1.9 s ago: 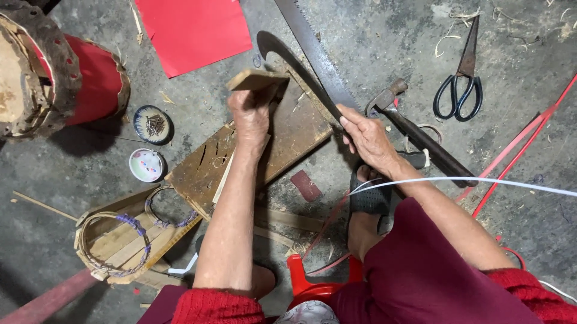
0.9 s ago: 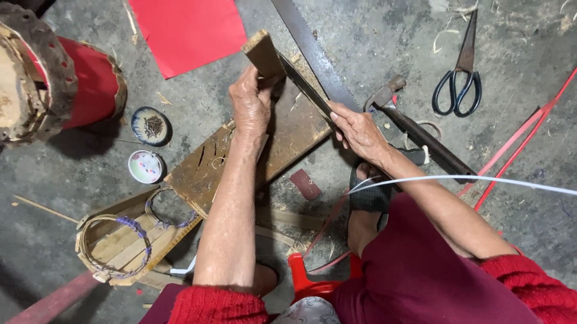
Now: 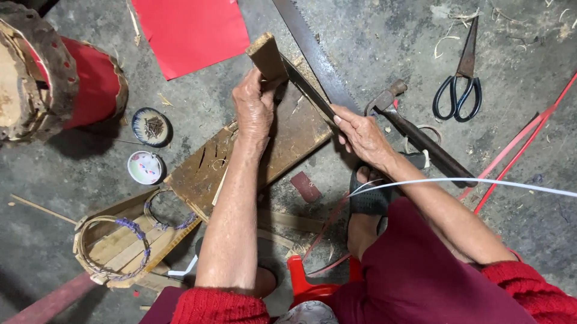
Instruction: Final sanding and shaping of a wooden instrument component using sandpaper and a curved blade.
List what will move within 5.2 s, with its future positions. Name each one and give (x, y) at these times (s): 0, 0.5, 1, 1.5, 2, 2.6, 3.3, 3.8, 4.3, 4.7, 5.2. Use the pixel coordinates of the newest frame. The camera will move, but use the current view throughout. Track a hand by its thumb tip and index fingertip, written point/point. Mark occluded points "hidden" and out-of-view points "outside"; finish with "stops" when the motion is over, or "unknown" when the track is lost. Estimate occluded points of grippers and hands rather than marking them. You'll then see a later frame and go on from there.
brown wooden slat: (269, 61) (267, 56) (266, 57) (266, 57) (268, 58) (267, 56) (239, 136) (276, 182) (295, 188) (273, 181) (263, 198)
curved sickle with wooden handle: (332, 117) (332, 119) (332, 120) (333, 122) (333, 122) (332, 121) (347, 118) (351, 128) (341, 143) (327, 167) (333, 168)
left hand: (281, 75)/(281, 67) (284, 75)/(276, 62) (285, 76)/(277, 62) (286, 77)/(278, 61) (285, 75)/(276, 60) (286, 76)/(276, 62) (282, 125)/(281, 122) (291, 171)/(290, 140) (287, 160)/(280, 144) (266, 147)/(261, 127) (254, 157)/(258, 130)
right hand: (337, 119)/(326, 108) (337, 120)/(326, 107) (336, 119)/(326, 108) (337, 120)/(326, 110) (336, 121)/(325, 110) (337, 122)/(327, 111) (360, 127)/(351, 112) (364, 138)/(358, 118) (357, 157)/(347, 139) (349, 176)/(338, 164) (355, 178)/(343, 166)

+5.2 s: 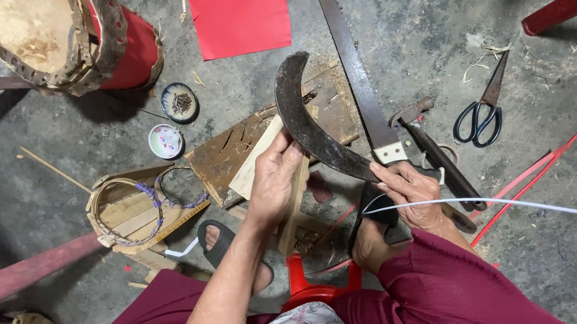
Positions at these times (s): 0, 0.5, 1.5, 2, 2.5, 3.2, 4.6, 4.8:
brown wooden slat: (298, 183) (304, 193) (315, 198) (330, 202) (313, 194) (317, 216) (196, 214) (218, 266)
curved sickle with wooden handle: (361, 167) (356, 167) (362, 162) (408, 109) (361, 172) (403, 123) (396, 132) (396, 132)
left hand: (298, 141)/(302, 117) (304, 156)/(310, 133) (319, 159)/(310, 125) (341, 180)/(326, 144) (319, 156)/(313, 127) (323, 172)/(338, 142) (129, 204)/(151, 158) (155, 235)/(175, 207)
right hand: (381, 181)/(372, 167) (377, 178)/(369, 165) (380, 176)/(372, 161) (413, 126)/(409, 107) (382, 186)/(374, 170) (408, 136)/(409, 120) outside (351, 272)/(347, 221)

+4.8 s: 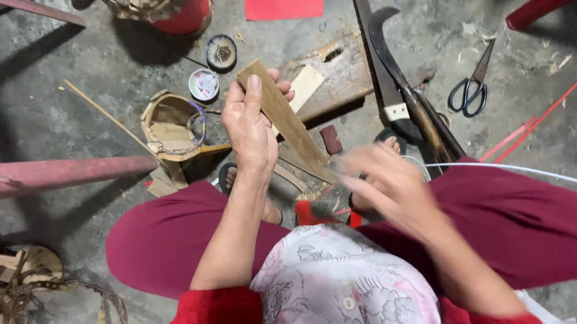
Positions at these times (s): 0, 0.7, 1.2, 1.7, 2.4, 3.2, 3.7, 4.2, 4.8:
brown wooden slat: (286, 121) (296, 138) (315, 139) (308, 133) (305, 135) (304, 137) (299, 139) (301, 137) (301, 132)
dark red sandpaper piece: (331, 140) (331, 140) (324, 143) (335, 104) (320, 101) (313, 99) (295, 119) (302, 109) (299, 117)
left hand: (254, 78)/(262, 72) (295, 139)/(300, 137) (305, 141)/(307, 134) (293, 137)/(299, 132) (293, 135)/(301, 134) (292, 135)/(301, 135) (289, 135)/(297, 137) (290, 135)/(300, 135) (287, 133)/(294, 135)
right hand: (372, 164)/(371, 127) (333, 136)/(344, 130) (321, 151)/(332, 143) (340, 109)/(340, 105) (328, 115)/(318, 107) (319, 112)/(309, 106) (303, 130)/(292, 126) (308, 118)/(296, 112) (299, 126)/(291, 120)

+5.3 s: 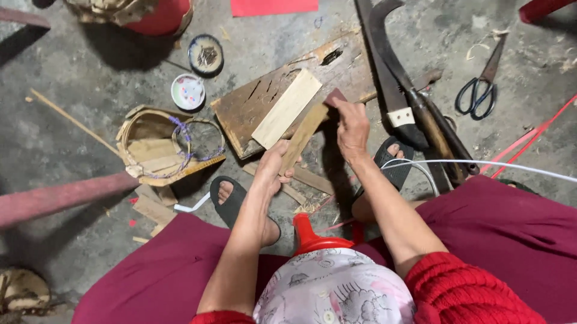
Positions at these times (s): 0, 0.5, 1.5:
brown wooden slat: (303, 138) (308, 126) (309, 118)
dark red sandpaper piece: (334, 99) (329, 99) (301, 126)
left hand: (285, 144)/(295, 144) (299, 149)/(294, 145) (293, 146)/(289, 139)
right hand: (343, 111)/(333, 101) (336, 109)/(326, 97) (305, 142)/(293, 130)

